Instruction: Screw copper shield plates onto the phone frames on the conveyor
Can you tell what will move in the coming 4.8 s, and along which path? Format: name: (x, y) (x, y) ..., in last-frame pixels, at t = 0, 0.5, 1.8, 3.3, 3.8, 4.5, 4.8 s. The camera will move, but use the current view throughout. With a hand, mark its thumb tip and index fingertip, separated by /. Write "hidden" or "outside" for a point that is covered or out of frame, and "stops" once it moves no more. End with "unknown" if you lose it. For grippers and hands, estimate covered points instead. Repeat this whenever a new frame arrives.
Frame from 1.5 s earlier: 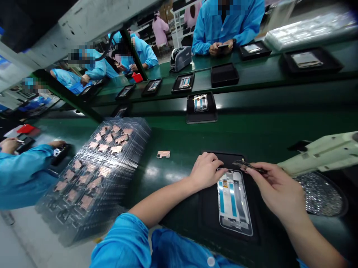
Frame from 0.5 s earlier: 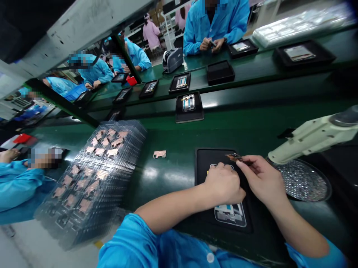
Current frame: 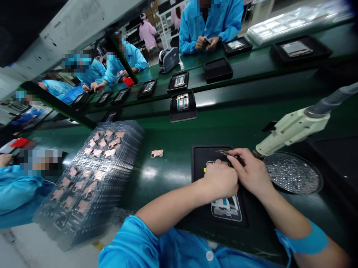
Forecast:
copper shield plate: (224, 153) (223, 156) (229, 155) (215, 175) stops
left hand: (234, 180)/(230, 169) (230, 187)/(223, 181) (229, 182)/(225, 178) (223, 201)/(226, 203) (226, 210)/(222, 184) (224, 207)/(222, 185) (223, 206)/(222, 184)
right hand: (229, 156)/(231, 155) (227, 161)/(228, 161) (237, 159)/(234, 159) (224, 176)/(218, 176) (231, 188)/(214, 176) (227, 183)/(215, 177) (228, 186)/(213, 178)

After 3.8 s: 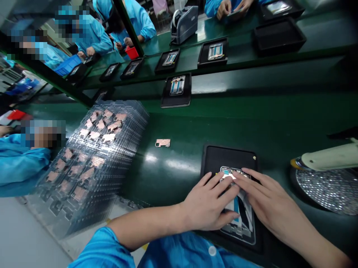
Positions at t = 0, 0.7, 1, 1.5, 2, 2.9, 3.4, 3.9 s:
pale green electric screwdriver: (333, 159) (333, 159) (333, 159) outside outside hidden hidden (291, 170)
copper shield plate: (234, 176) (230, 175) (232, 175) (245, 173) stops
left hand: (240, 217)/(238, 186) (239, 214)/(238, 187) (239, 212)/(238, 187) (236, 182)/(237, 165) (237, 177)/(240, 167) (246, 188)/(255, 179) (245, 191)/(254, 179) (245, 192)/(253, 179)
right hand: (250, 193)/(231, 177) (245, 187)/(231, 178) (246, 190)/(229, 179) (321, 131)/(345, 126) outside unknown

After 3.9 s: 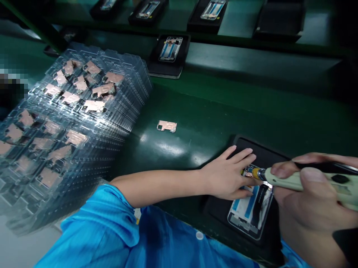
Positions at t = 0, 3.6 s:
copper shield plate: (258, 177) (266, 189)
black tray with phone frame: (248, 199) (257, 209)
left hand: (251, 193)/(260, 181) (241, 248)/(258, 206)

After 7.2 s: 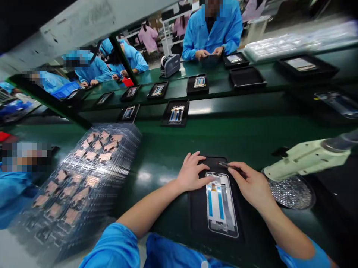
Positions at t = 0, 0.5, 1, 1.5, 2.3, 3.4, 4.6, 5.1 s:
pale green electric screwdriver: (305, 159) (305, 159) (305, 159) (305, 159) (305, 159) (290, 149) (321, 163) (321, 166)
copper shield plate: (225, 165) (223, 167) (218, 177) (217, 182) (216, 181) (224, 179) stops
left hand: (213, 178)/(209, 170) (221, 183)/(217, 177) (228, 208)/(229, 199) (228, 214)/(228, 203) (230, 214)/(226, 195) (219, 187)/(217, 174) (221, 184)/(221, 173) (227, 189)/(227, 175)
right hand: (230, 167)/(228, 165) (230, 170)/(228, 167) (227, 177)/(222, 175) (224, 180)/(220, 179) (230, 186)/(216, 176) (263, 154)/(300, 133) (295, 155)/(320, 154) (311, 156)/(336, 156)

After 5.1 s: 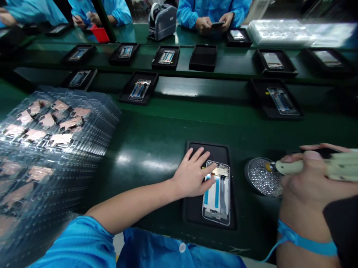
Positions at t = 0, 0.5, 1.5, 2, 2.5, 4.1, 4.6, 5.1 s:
pale green electric screwdriver: (324, 165) (241, 169) (245, 168) (267, 172) (289, 176) hidden hidden hidden
copper shield plate: (220, 170) (220, 170) (220, 170) (202, 118) (173, 85) stops
copper shield plate: hidden hidden hidden hidden hidden (46, 151) (43, 135) (205, 199)
black tray with phone frame: (212, 187) (212, 187) (212, 187) (197, 128) (170, 92) stops
left hand: (215, 180)/(216, 166) (220, 190)/(225, 177) (219, 192)/(226, 175) (191, 152)/(191, 138) (231, 121)/(233, 113) (65, 165)/(64, 155) (68, 130)/(61, 134) (205, 181)/(202, 188)
right hand: (307, 153)/(328, 154) (235, 159)/(248, 151) (236, 162)/(250, 150) unknown

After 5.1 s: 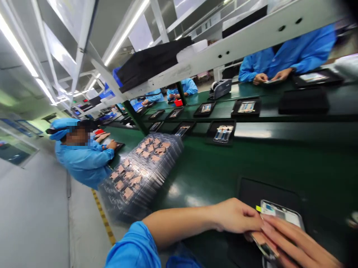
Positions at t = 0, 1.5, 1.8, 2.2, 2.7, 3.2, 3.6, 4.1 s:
copper shield plate: (263, 242) (284, 211) (282, 213) (286, 214) (285, 215) (285, 217) (287, 217) (283, 214)
left hand: (268, 227)/(263, 234) (302, 266)/(304, 251) outside/(303, 255) (303, 265)/(302, 243) outside/(299, 234) (307, 267)/(302, 236) (302, 260)/(302, 232) (282, 220)/(280, 206)
right hand: (275, 246)/(260, 231) (302, 215)/(292, 211) (298, 215)/(287, 212) (296, 217)/(284, 211) (302, 223)/(280, 205) (315, 235)/(294, 211) (314, 242)/(289, 212) (307, 236)/(285, 211)

